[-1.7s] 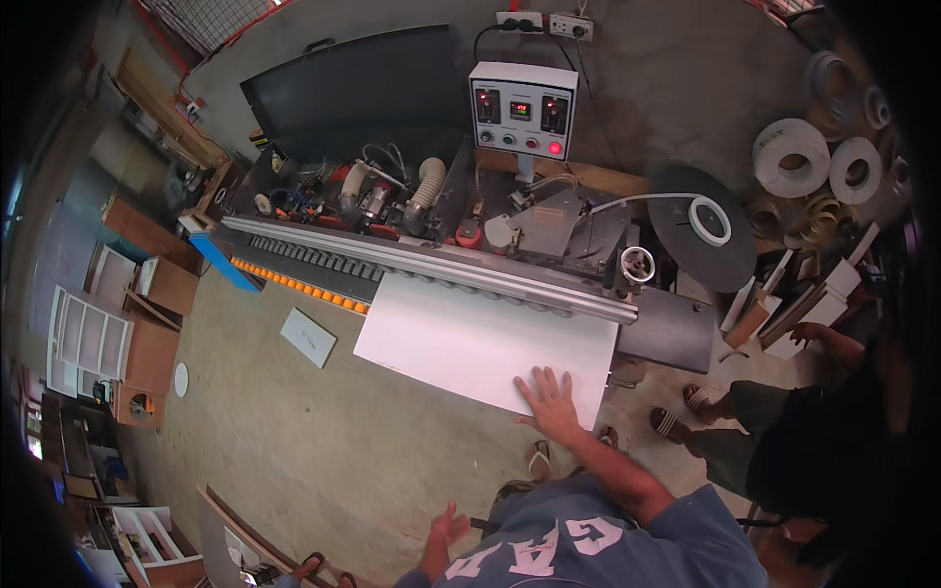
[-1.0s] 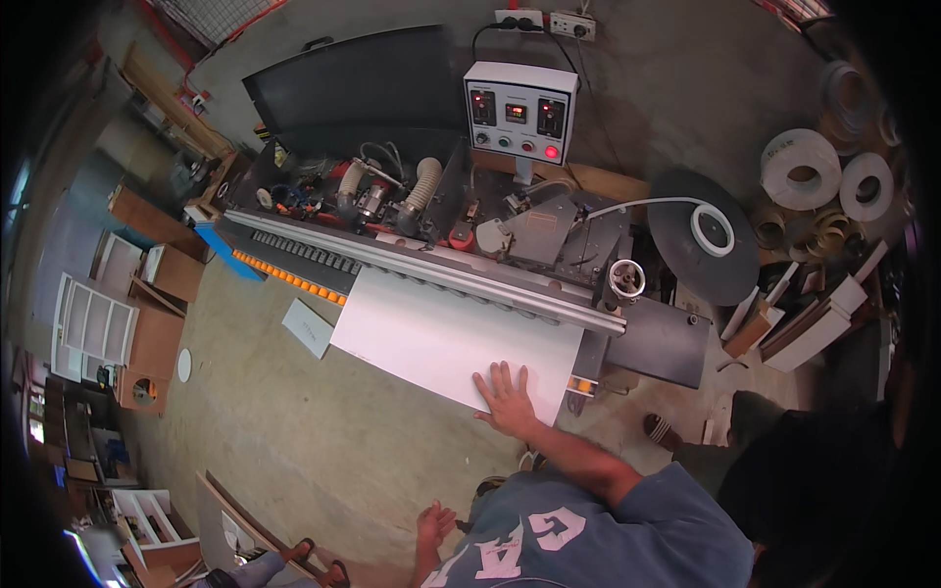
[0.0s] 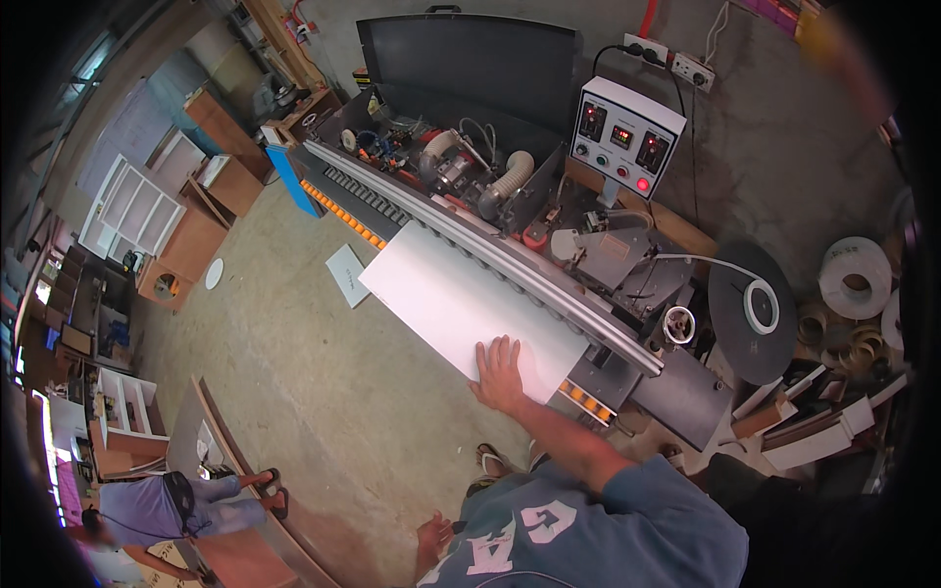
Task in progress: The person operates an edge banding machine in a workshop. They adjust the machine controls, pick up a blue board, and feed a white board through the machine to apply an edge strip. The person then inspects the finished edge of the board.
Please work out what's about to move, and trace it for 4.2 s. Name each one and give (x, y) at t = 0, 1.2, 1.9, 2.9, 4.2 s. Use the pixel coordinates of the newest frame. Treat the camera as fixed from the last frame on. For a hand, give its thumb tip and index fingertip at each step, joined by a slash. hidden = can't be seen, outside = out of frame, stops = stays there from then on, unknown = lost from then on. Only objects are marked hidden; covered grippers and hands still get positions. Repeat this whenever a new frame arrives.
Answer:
white board with blue back and hinge holes: (470, 310) (464, 296) (464, 296) (464, 296) (431, 278)
left hand: (440, 511)/(444, 520) (357, 432)/(356, 433) (327, 375)/(326, 380) (330, 241)/(335, 250) (324, 232)/(327, 238)
right hand: (471, 383)/(484, 345) (513, 483)/(525, 484) (436, 406)/(449, 415) (365, 354)/(380, 358) (399, 358)/(401, 364)

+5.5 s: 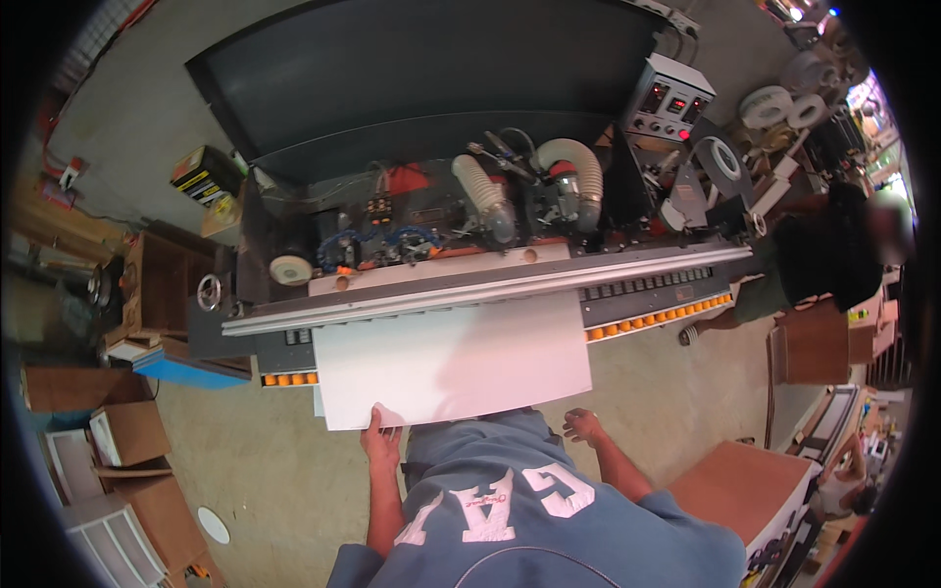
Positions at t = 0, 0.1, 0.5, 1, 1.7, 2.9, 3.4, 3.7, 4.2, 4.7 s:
white board with blue back and hinge holes: (451, 345) (444, 345) (431, 347) (410, 347) (391, 349) (352, 355) (335, 358) (326, 359) (311, 362) (297, 363)
left hand: (373, 411)/(377, 409) (373, 411)/(377, 409) (375, 408)/(380, 406) (378, 408)/(384, 406) (382, 406)/(389, 404) (391, 409)/(394, 404) (380, 410)/(385, 405) (379, 409)/(385, 404) (371, 409)/(378, 402) (353, 409)/(362, 402)

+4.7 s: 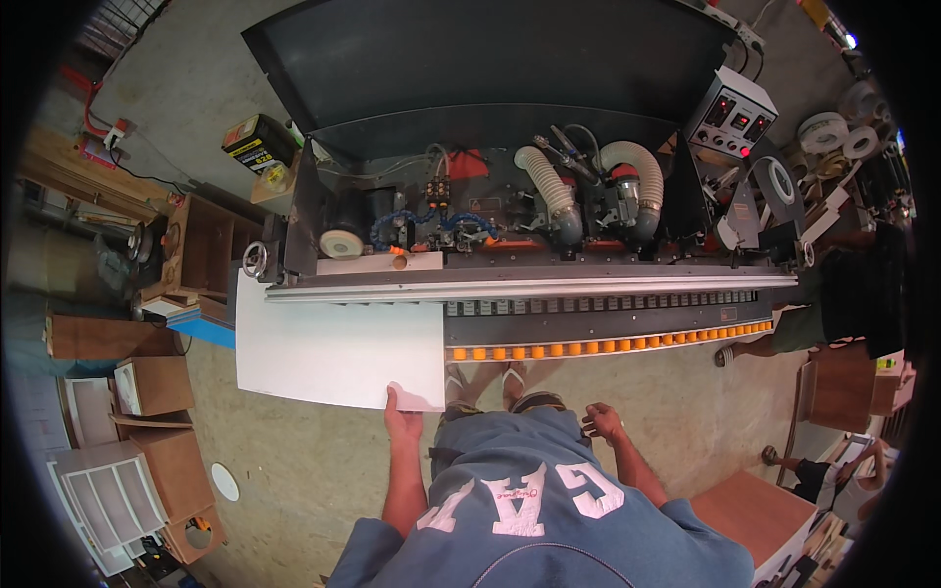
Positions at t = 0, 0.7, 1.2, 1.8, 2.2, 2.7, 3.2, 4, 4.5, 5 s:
white board with blue back and hinge holes: (335, 337) (315, 337) (301, 340) (290, 339) (282, 338) (280, 335) (263, 334) (216, 464) (180, 496) (171, 501)
white edge banding strip: hidden hidden hidden hidden hidden hidden hidden (164, 406) (123, 435) (112, 434)
left hand: (388, 389)/(397, 382) (359, 387)/(368, 380) (335, 385)/(345, 378) (313, 383)/(327, 376) (294, 383)/(310, 375) (256, 377)/(276, 373) (240, 380)/(270, 384) (246, 532)/(251, 509) (251, 567)/(235, 520) (242, 564)/(222, 512)
right hand: (588, 407)/(585, 409) (587, 410)/(584, 412) (589, 408)/(586, 411) (581, 407)/(578, 409) (555, 398)/(553, 399) (371, 360)/(376, 341) (338, 352)/(347, 325) (279, 429)/(265, 379) (147, 420)/(143, 338) (151, 393)/(165, 301)

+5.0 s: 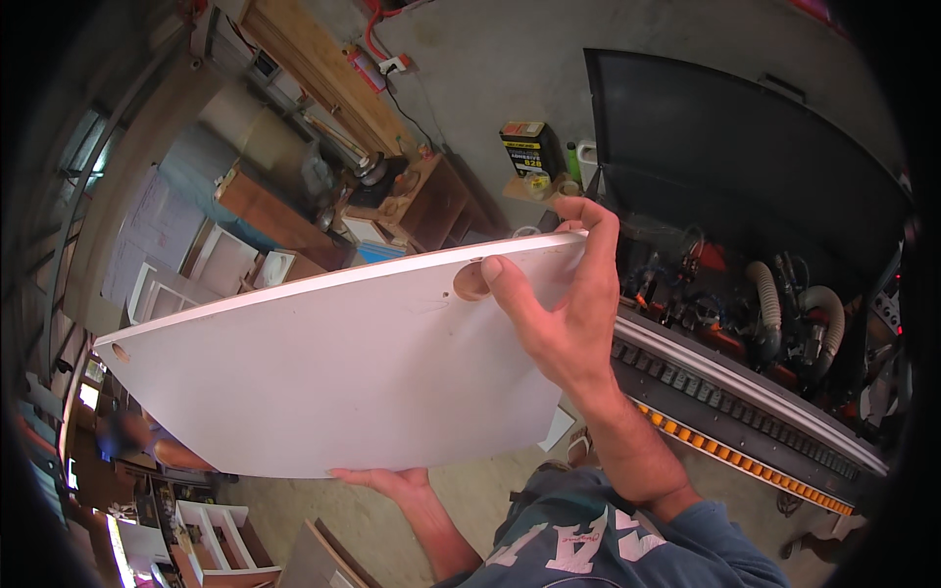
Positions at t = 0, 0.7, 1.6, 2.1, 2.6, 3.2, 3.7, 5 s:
white board with blue back and hinge holes: (346, 375) (375, 438) (401, 416) (415, 407) (429, 352) (507, 377) (523, 399) (509, 398)
white edge banding strip: (331, 278) (374, 453) (396, 463) (413, 404) (462, 306) (595, 371) (624, 379) hidden
left hand: (331, 470)/(347, 418) (354, 420)/(362, 425) (402, 384)/(413, 375) (395, 420)/(410, 389) (399, 399)/(416, 377) (444, 400)/(462, 372) (433, 414)/(449, 385) (432, 403)/(453, 380)
right hand: (497, 267)/(563, 211) (565, 420)/(599, 380) (612, 449)/(647, 422) (601, 439)/(619, 411) (590, 425)/(604, 409) (595, 395)/(627, 354) (628, 386)/(667, 356) (639, 364)/(625, 363)

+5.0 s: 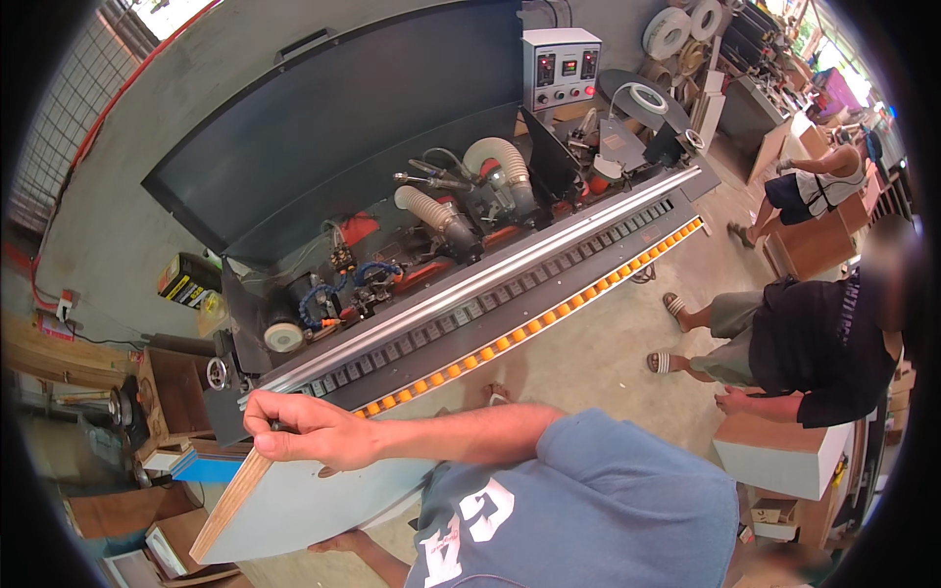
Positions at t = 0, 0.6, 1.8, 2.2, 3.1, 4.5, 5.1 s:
white board with blue back and hinge holes: (309, 500) (294, 493) (288, 492) (283, 479) (292, 476) (378, 569) (328, 483)
white edge banding strip: hidden (233, 433) (275, 480) (283, 489) (304, 510) (392, 574) (468, 474)
left hand: (305, 541)/(299, 511) (318, 552)/(305, 527) (300, 533)/(295, 504) (289, 523)/(293, 491) (287, 505)/(288, 481) (192, 550)/(218, 541) (145, 457)/(158, 454)
right hand: (260, 447)/(273, 441) (239, 451)/(221, 426) (221, 445)/(230, 448) (212, 421)/(211, 419) (254, 465)/(259, 465) (243, 583)/(248, 581) (648, 423)/(646, 428)

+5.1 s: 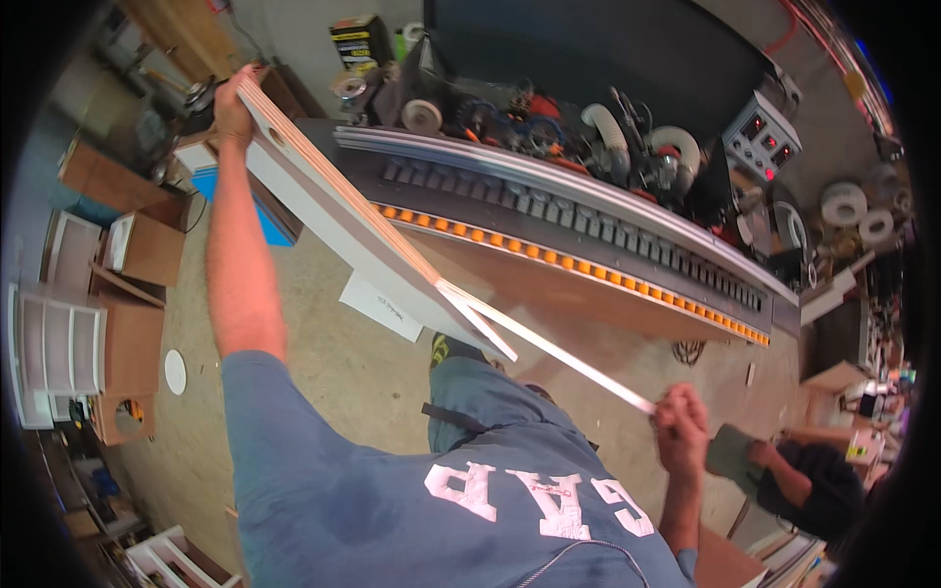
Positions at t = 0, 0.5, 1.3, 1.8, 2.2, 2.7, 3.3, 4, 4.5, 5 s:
white board with blue back and hinge holes: (360, 235) (372, 228) (378, 232) (375, 232) (371, 240) (347, 290) (355, 275) (362, 265) (373, 265) (416, 256)
white edge banding strip: (500, 318) (578, 310) (552, 417) (619, 429) (653, 433) hidden hidden hidden hidden hidden
left hand: (243, 72)/(255, 81) (303, 33)/(307, 50) (320, 36)/(327, 43) (311, 38)/(322, 36) (279, 46)/(288, 66) (238, 223)/(254, 243) (412, 264)/(402, 274) (412, 254)/(406, 260) (421, 254)/(416, 242) (417, 269)/(413, 243)
right hand: (679, 396)/(674, 401) (741, 366)/(735, 357) (650, 393)/(644, 401) (671, 549)/(669, 546) (606, 430)/(606, 428) (473, 352)/(484, 313) (409, 319)/(414, 307) (411, 300)/(415, 293) (407, 294)/(424, 283) (470, 336)/(486, 329)

